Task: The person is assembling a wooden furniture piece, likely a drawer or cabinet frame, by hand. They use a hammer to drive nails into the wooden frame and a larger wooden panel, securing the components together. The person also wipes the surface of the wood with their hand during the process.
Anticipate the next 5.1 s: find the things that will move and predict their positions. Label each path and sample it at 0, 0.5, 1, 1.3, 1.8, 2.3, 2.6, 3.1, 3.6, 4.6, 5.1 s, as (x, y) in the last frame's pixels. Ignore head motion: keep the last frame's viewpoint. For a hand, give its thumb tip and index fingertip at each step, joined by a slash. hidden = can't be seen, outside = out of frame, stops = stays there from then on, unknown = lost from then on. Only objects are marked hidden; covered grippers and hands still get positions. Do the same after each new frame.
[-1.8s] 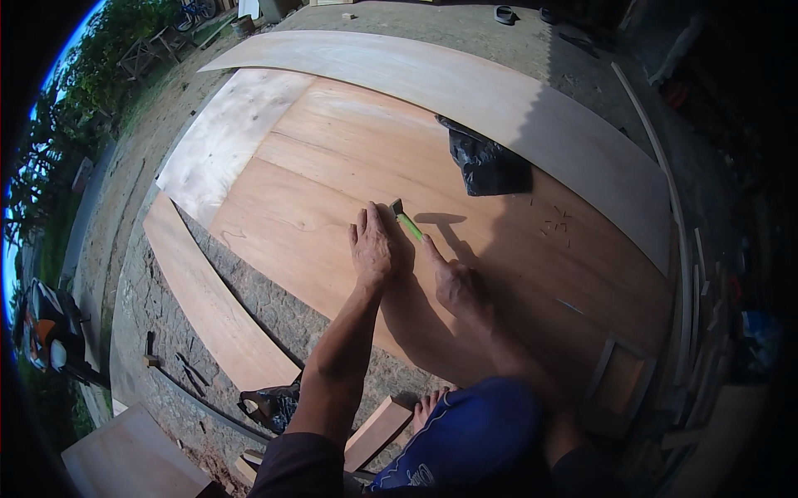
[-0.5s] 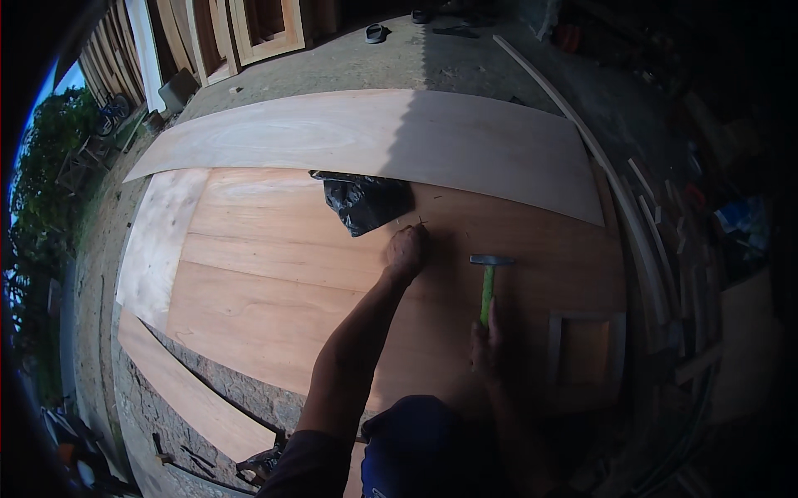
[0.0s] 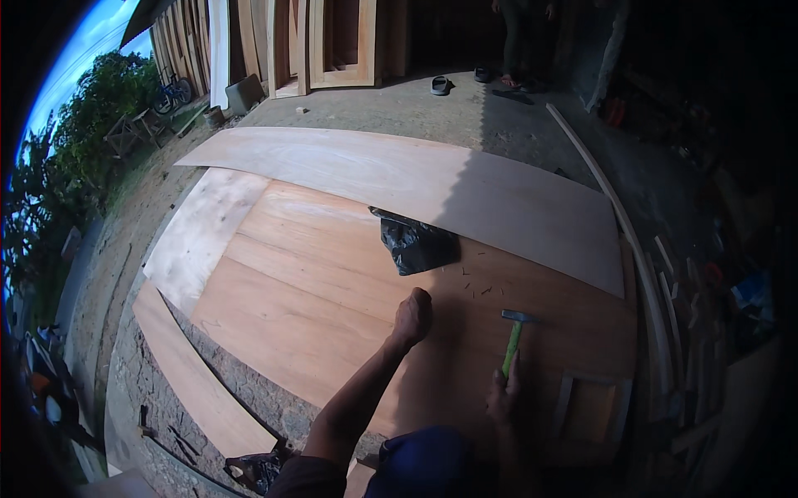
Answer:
hammer with green handle: (512, 341) (452, 323) (320, 285) (303, 285) (292, 272) (300, 292) (306, 283) (311, 269) (318, 301) (512, 334) (457, 304)
left hand: (428, 302)/(425, 298) (297, 293)/(286, 283) (304, 289)/(295, 281) (303, 290)/(293, 283) (299, 295)/(280, 280) (299, 297)/(285, 279) (301, 295)/(285, 277) (301, 295)/(286, 277) (290, 300)/(278, 281) (457, 313)/(455, 304) (438, 350)/(434, 345)
right hand: (499, 375)/(515, 353) (448, 359)/(460, 331) (348, 319)/(336, 288) (334, 318)/(318, 290) (326, 314)/(309, 282) (332, 318)/(316, 292) (334, 313)/(315, 285) (336, 311)/(315, 282) (356, 331)/(339, 303) (493, 364)/(512, 343) (450, 349)/(451, 351)

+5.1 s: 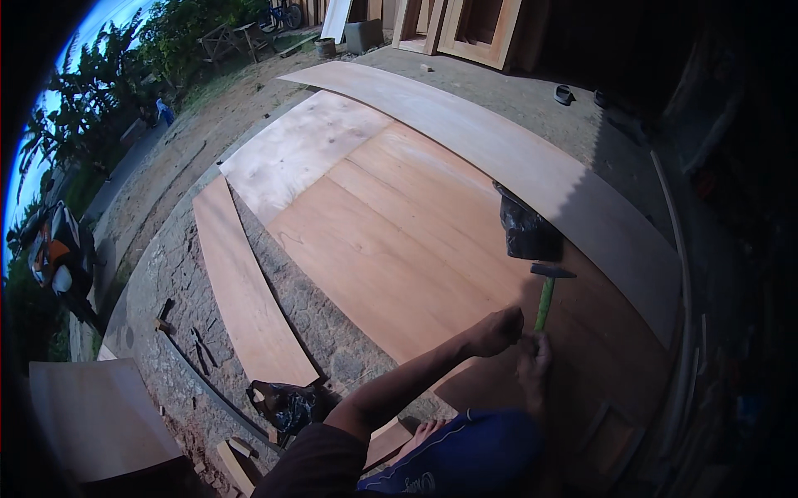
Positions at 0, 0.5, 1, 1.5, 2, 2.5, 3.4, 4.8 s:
hammer with green handle: (546, 299) (459, 254) (439, 233) (416, 207) (364, 198) (369, 197) (369, 199) (566, 381)
small metal nail: hidden (449, 280) (356, 208) (357, 205) (356, 210) (356, 209) hidden hidden
left hand: (518, 334)/(517, 328) (445, 279)/(435, 278) (357, 210)/(352, 207) (360, 207)/(353, 204) (359, 210)/(352, 207) (360, 210)/(346, 201) (359, 209)/(349, 198) (546, 299)/(549, 290)
right hand: (526, 337)/(524, 340) (456, 279)/(454, 286) (437, 271)/(435, 260) (420, 243)/(419, 225) (390, 228)/(382, 205) (395, 222)/(384, 200) (396, 226)/(384, 201) (544, 402)/(560, 394)

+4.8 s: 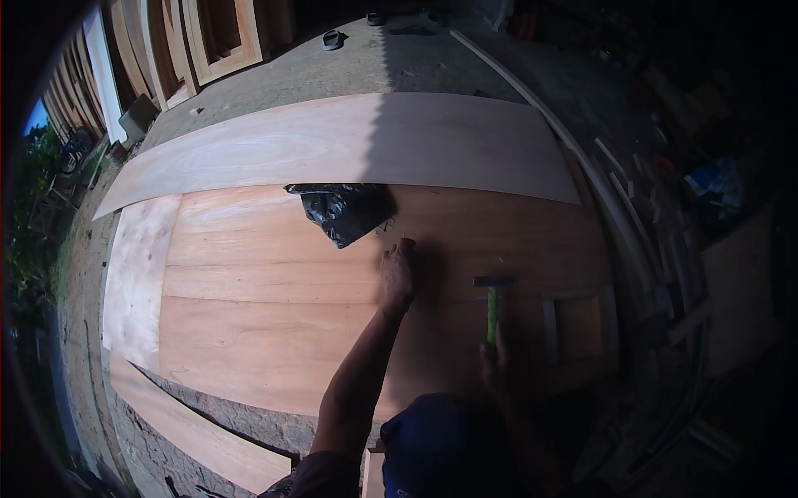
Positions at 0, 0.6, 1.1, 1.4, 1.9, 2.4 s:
hammer with green handle: (491, 311) (489, 303) (463, 295) (328, 300) (182, 323) (164, 330)
small metal nail: hidden hidden (200, 353) (174, 340) (169, 337) (169, 335)
left hand: (411, 255)/(409, 244) (363, 309)/(358, 296) (197, 353)/(193, 351) (172, 342)/(168, 341) (169, 336)/(164, 337) (171, 336)/(163, 336)
right hand: (484, 347)/(496, 325) (482, 334)/(494, 311) (465, 328)/(471, 303) (351, 331)/(346, 307) (208, 335)/(191, 316) (189, 334)/(173, 324)

